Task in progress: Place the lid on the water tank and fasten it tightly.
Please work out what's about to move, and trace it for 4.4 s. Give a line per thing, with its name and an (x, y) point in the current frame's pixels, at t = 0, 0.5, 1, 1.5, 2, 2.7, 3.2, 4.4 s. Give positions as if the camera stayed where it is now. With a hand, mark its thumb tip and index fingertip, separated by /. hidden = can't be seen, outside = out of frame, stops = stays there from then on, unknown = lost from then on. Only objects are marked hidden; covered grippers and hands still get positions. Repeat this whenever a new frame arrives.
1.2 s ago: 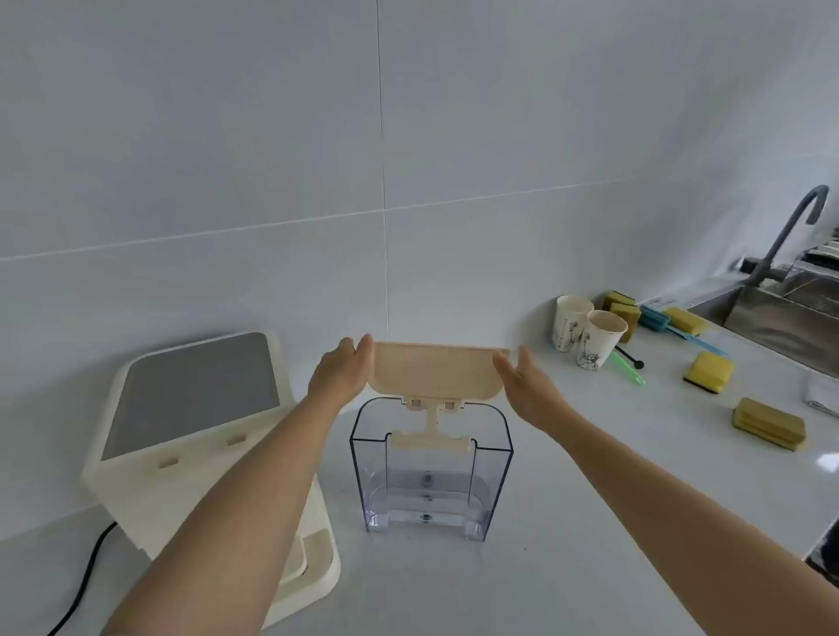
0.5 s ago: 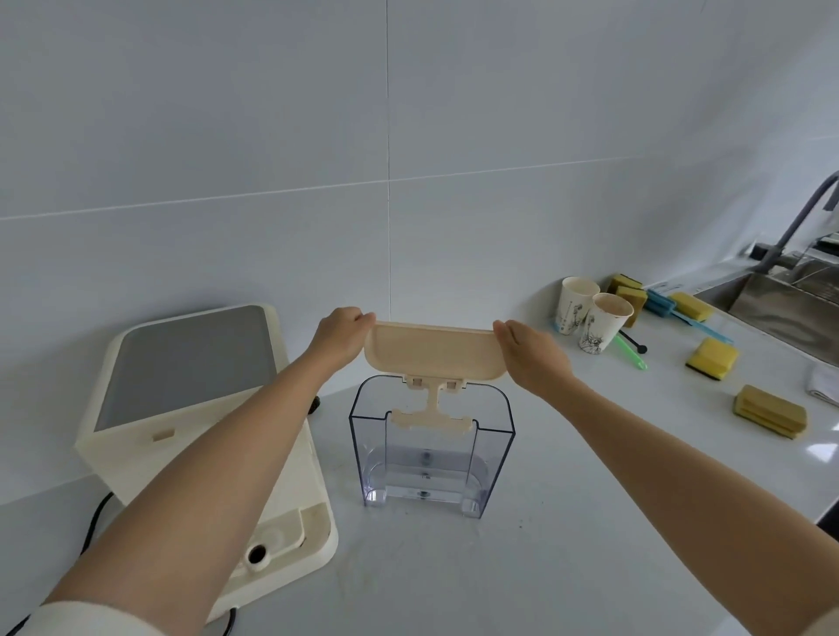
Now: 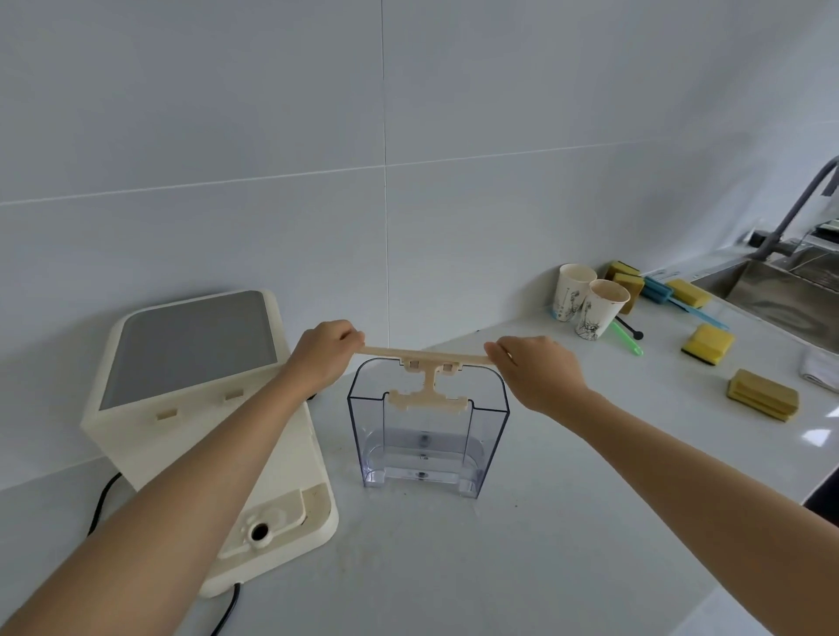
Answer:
beige water tank lid: (426, 357) (429, 383) (428, 382) (427, 384) (412, 411) (416, 403) (421, 406) (430, 409)
clear plastic water tank: (426, 434) (426, 434) (426, 434) (429, 446) (415, 496) (414, 497) (412, 491) (428, 472)
left hand: (357, 332)/(358, 353) (357, 364)/(352, 363) (385, 390)/(338, 390) (402, 386)/(365, 393) (395, 363)/(405, 356) (458, 432)/(399, 395) (443, 446)/(397, 398) (392, 467)/(352, 389)
right hand: (492, 336)/(512, 371) (486, 386)/(486, 365) (465, 352)/(483, 328) (466, 375)/(472, 388) (420, 432)/(453, 447) (385, 363)/(379, 348) (402, 360)/(396, 357) (470, 422)/(502, 364)

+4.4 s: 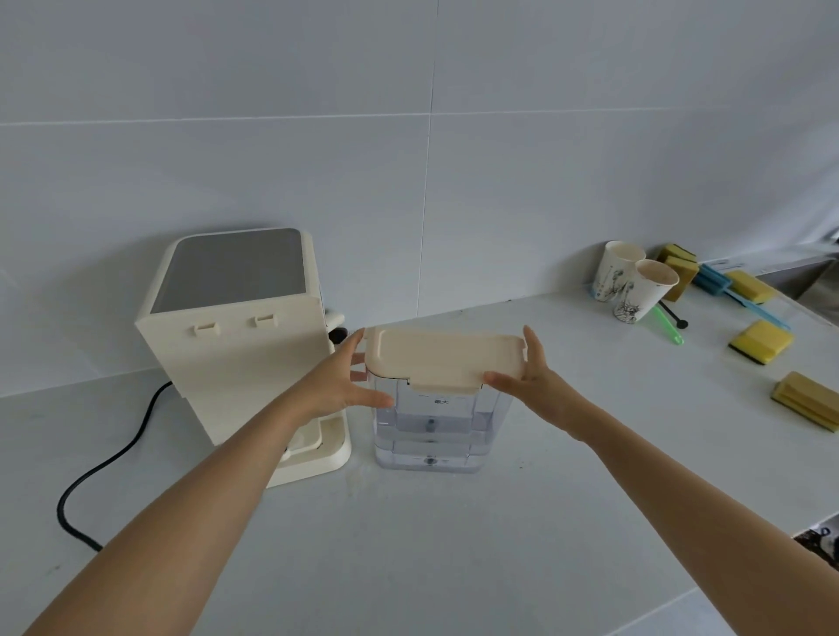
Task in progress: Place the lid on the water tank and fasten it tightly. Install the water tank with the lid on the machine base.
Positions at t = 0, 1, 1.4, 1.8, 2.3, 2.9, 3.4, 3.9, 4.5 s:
beige water tank lid: (444, 357) (444, 355) (443, 356) (406, 327) (249, 288) (218, 282) (231, 293) (240, 315) (248, 330)
clear plastic water tank: (437, 417) (437, 417) (435, 420) (403, 405) (257, 389) (220, 379) (230, 379) (239, 394) (246, 406)
left hand: (400, 403)/(374, 330) (402, 430)/(391, 376) (399, 430)/(394, 377) (364, 416)/(350, 367) (202, 407)/(200, 385) (171, 399)/(172, 353) (185, 406)/(187, 361) (199, 417)/(191, 374) (202, 424)/(192, 384)
right hand: (481, 372)/(523, 324) (470, 436)/(493, 383) (468, 434)/(492, 383) (441, 415)/(464, 355) (310, 395)/(341, 337) (273, 380)/(295, 320) (279, 386)/(308, 324) (284, 403)/(306, 342) (288, 412)/(310, 354)

